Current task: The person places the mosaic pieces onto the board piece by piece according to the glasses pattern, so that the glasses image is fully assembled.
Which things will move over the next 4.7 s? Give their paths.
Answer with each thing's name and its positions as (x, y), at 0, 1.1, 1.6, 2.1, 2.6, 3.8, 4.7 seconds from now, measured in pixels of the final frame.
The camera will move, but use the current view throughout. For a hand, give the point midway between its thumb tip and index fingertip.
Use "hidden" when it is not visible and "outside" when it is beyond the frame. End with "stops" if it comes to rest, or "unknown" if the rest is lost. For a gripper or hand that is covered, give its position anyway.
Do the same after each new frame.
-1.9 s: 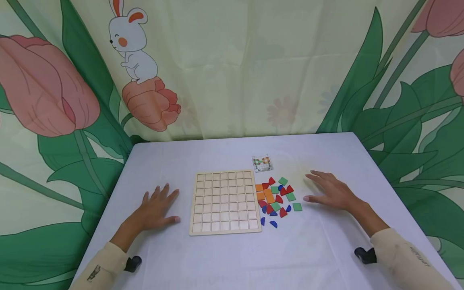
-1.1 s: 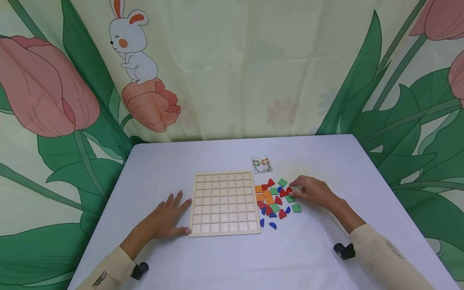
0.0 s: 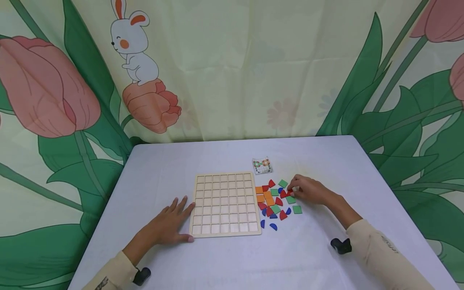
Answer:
red quarter-circle mosaic piece: (291, 193) (292, 193) (293, 193) (291, 186) (281, 184) (255, 183) (248, 184)
right hand: (293, 195) (294, 195) (295, 196) (291, 189) (278, 187) (256, 184) (250, 184)

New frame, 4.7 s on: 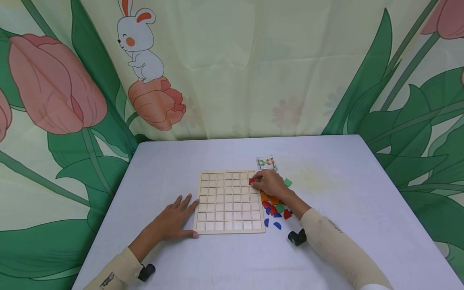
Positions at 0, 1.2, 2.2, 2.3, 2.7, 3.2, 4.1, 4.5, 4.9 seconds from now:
right hand: (254, 182) (254, 183) (286, 188) (287, 189) (289, 190) (289, 187) (275, 189) (265, 188) (263, 189)

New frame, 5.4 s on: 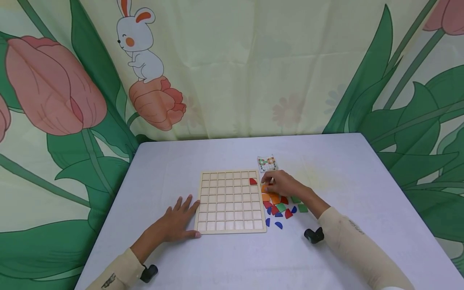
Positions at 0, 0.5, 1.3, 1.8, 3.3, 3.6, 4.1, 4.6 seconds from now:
orange square mosaic piece: (264, 188) (265, 185) (259, 180) (256, 179) (245, 181) stops
right hand: (265, 188) (266, 184) (261, 182) (259, 181) (248, 182) stops

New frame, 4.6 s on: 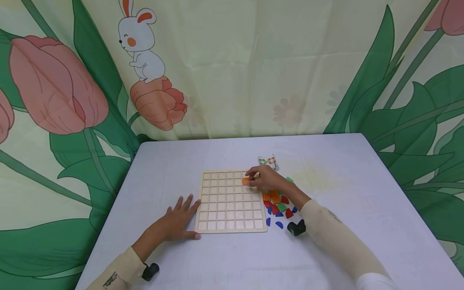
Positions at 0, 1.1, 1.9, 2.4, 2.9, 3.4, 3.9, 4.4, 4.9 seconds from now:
red quarter-circle mosaic piece: hidden (277, 182) (278, 180) (278, 180) (279, 179) (274, 179) (265, 181) (258, 179) (253, 178)
right hand: (249, 180) (272, 187) (279, 181) (279, 183) (277, 183) (273, 181) (264, 182) (259, 181) (255, 178)

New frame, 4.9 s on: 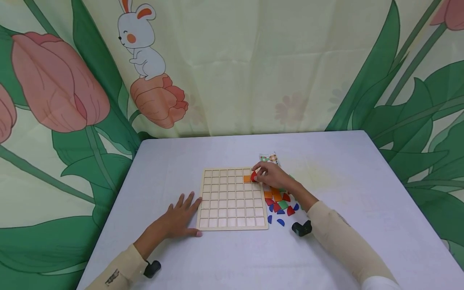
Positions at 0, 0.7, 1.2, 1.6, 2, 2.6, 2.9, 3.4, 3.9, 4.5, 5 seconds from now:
red quarter-circle mosaic piece: (254, 176) (245, 178) (240, 178) stops
right hand: (256, 176) (247, 178) (242, 180) (242, 180) (243, 181) (243, 180) (249, 175) (269, 187) (276, 191) stops

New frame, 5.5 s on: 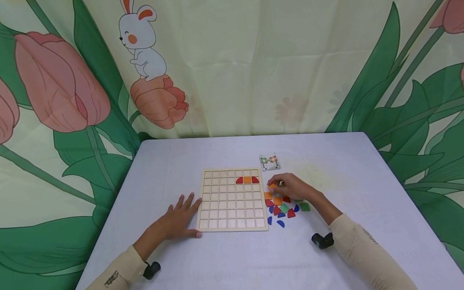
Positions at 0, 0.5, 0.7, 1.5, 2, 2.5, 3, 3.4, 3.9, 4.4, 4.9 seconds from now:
orange square mosaic piece: (273, 188) (262, 187) (258, 187) (251, 187) (248, 187) (240, 187) stops
right hand: (271, 190) (264, 188) (260, 188) unknown

